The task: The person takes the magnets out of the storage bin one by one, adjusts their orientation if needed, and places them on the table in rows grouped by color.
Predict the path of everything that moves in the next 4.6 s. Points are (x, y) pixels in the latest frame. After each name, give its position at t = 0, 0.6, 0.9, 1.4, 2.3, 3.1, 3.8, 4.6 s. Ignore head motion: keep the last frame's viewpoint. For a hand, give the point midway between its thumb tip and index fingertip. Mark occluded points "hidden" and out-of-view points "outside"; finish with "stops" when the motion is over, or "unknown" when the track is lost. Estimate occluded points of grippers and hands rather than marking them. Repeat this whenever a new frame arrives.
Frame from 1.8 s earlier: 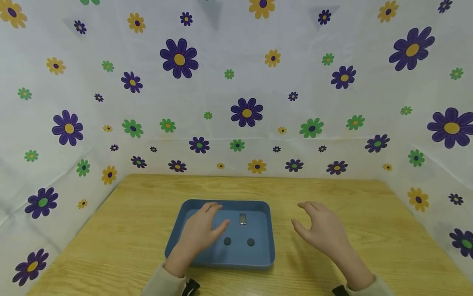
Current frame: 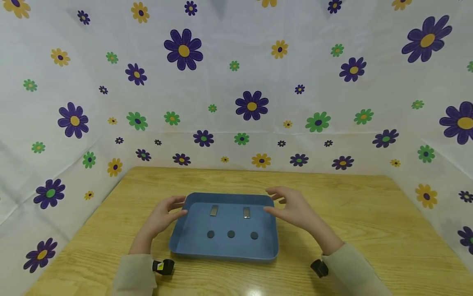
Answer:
right hand: (265, 198) (257, 198) (254, 197) (249, 200) (246, 208) (246, 213) stops

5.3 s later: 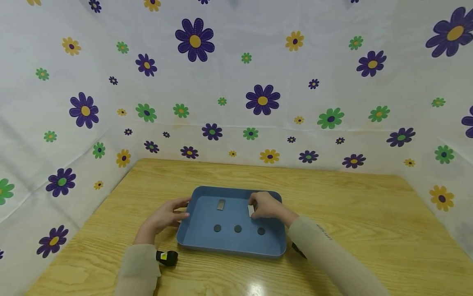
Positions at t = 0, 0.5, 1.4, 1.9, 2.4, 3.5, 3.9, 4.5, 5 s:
silver rectangular magnet: (251, 210) (252, 209) (261, 195) (285, 195) (296, 198) (296, 205) stops
right hand: (250, 209) (252, 207) (261, 194) (284, 194) (294, 197) (294, 204) (295, 205) (295, 205) (293, 197)

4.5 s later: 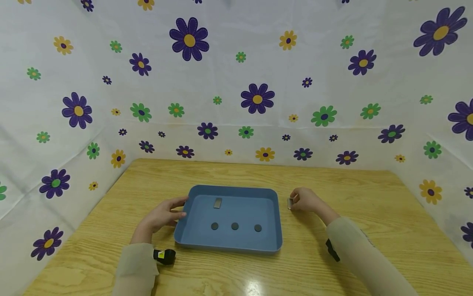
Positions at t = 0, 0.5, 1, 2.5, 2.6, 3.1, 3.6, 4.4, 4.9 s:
right hand: (290, 202) (289, 194) (279, 189) (234, 199) (232, 201) (229, 199) (225, 187) (220, 191) (217, 197)

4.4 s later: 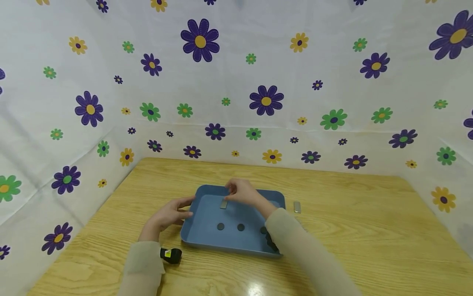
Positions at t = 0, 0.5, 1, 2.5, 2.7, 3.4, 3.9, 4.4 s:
silver rectangular magnet: (224, 203) (224, 203) (224, 203) (224, 207) (225, 206) (226, 203) (231, 191) (241, 186)
right hand: (226, 192) (224, 198) (224, 200) (225, 206) (226, 205) (227, 200) (231, 190) (241, 185)

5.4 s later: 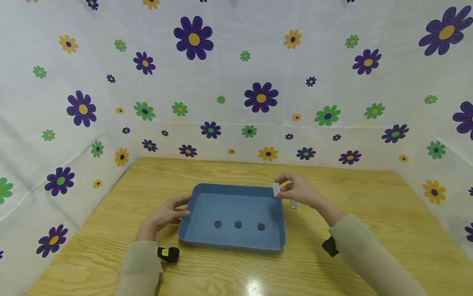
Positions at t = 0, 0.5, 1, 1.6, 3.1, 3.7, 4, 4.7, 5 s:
silver rectangular magnet: (276, 190) (297, 195) (314, 197) (319, 200) (322, 203) stops
right hand: (276, 188) (297, 193) (312, 195) (317, 198) (320, 203) (320, 202) (318, 195) (291, 194) (278, 199)

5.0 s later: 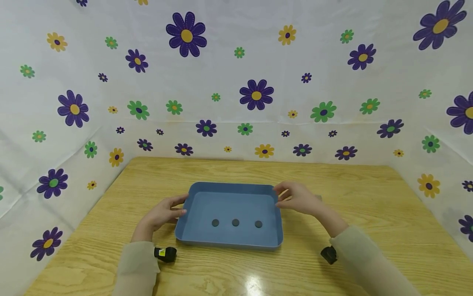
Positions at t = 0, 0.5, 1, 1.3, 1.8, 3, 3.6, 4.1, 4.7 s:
black round magnet: (258, 224) (258, 224) (258, 224) (258, 224) (258, 224) (258, 224) (258, 210) (267, 204) (289, 207)
right hand: (275, 197) (263, 204) (259, 213) (258, 216) (257, 221) (259, 222) (260, 210) (268, 203) (288, 206)

